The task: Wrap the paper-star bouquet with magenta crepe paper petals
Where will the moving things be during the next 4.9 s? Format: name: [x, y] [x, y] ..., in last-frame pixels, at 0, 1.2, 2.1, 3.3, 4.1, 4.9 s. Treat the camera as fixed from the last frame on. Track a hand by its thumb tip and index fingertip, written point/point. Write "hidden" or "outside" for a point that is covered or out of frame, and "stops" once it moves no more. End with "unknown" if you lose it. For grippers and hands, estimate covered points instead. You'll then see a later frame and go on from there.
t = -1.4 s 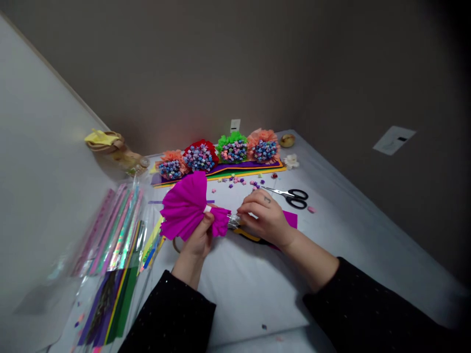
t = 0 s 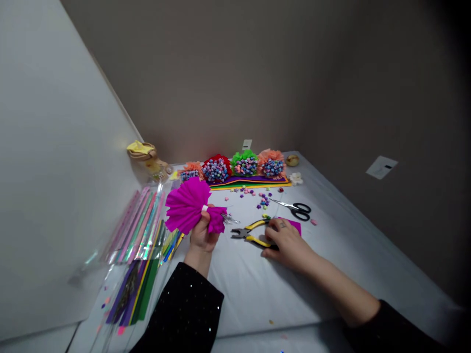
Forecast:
magenta crepe paper star bouquet: [193, 207] [198, 208] [215, 211] [219, 213] [208, 207] [214, 208]
yellow and black cutting pliers: [253, 233] [276, 243] [265, 240] [265, 241] [263, 247] [262, 255]
left hand: [207, 207]/[207, 208] [212, 212]/[215, 211] [229, 219]/[231, 218] [234, 223]/[237, 221] [226, 213]/[225, 211] [228, 214]/[229, 215]
right hand: [264, 252]/[267, 242] [277, 262]/[273, 256] [266, 256]/[255, 241] [262, 252]/[259, 240] [259, 248]/[256, 247] [252, 214]/[251, 217]

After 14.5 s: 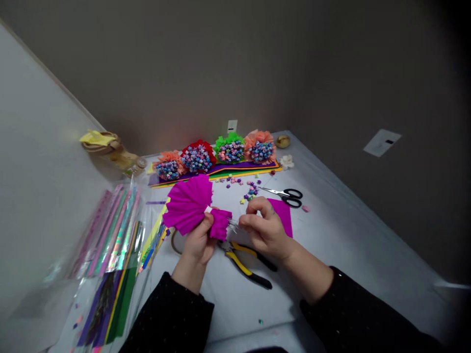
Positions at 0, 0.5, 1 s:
magenta crepe paper star bouquet: [195, 207] [193, 212] [190, 216]
right hand: [248, 222]/[240, 226] [249, 201]/[246, 199] [244, 213]/[240, 216]

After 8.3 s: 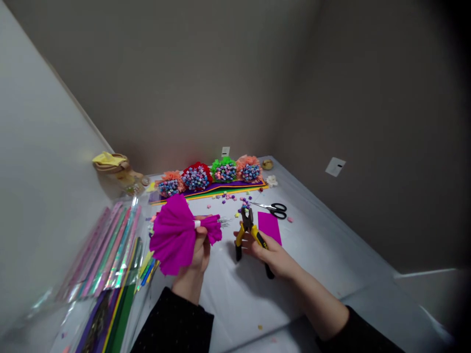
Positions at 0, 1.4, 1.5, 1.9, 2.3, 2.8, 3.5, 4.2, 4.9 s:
yellow and black cutting pliers: [249, 233] [236, 239] [237, 239] [238, 238] [240, 236] [240, 234] [239, 242] [237, 246] [238, 242]
right hand: [253, 242]/[240, 230] [232, 250]/[227, 230] [232, 250]/[227, 231] [230, 249]/[229, 244] [230, 249]/[234, 248] [231, 246]/[233, 244] [234, 251]/[230, 254] [241, 259]/[225, 253] [239, 252]/[230, 251]

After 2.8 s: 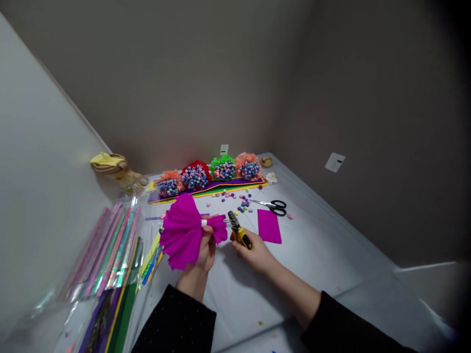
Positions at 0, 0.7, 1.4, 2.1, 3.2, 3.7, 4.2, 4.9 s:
magenta crepe paper star bouquet: [185, 230] [180, 233] [176, 234] [180, 233] [196, 217] [212, 208] [212, 209] [203, 224]
yellow and black cutting pliers: [239, 232] [238, 241] [237, 245] [237, 240] [243, 226] [244, 213] [245, 214] [236, 221]
left hand: [207, 226]/[206, 220] [201, 232]/[204, 224] [198, 234]/[201, 225] [204, 232]/[204, 224] [221, 230]/[223, 212] [256, 249]/[233, 220] unknown
right hand: [231, 244]/[233, 242] [234, 250]/[230, 252] [240, 257]/[224, 252] [238, 251]/[230, 249] [229, 232]/[233, 235] [233, 217]/[237, 221] [231, 226]/[238, 228] [227, 230]/[235, 235]

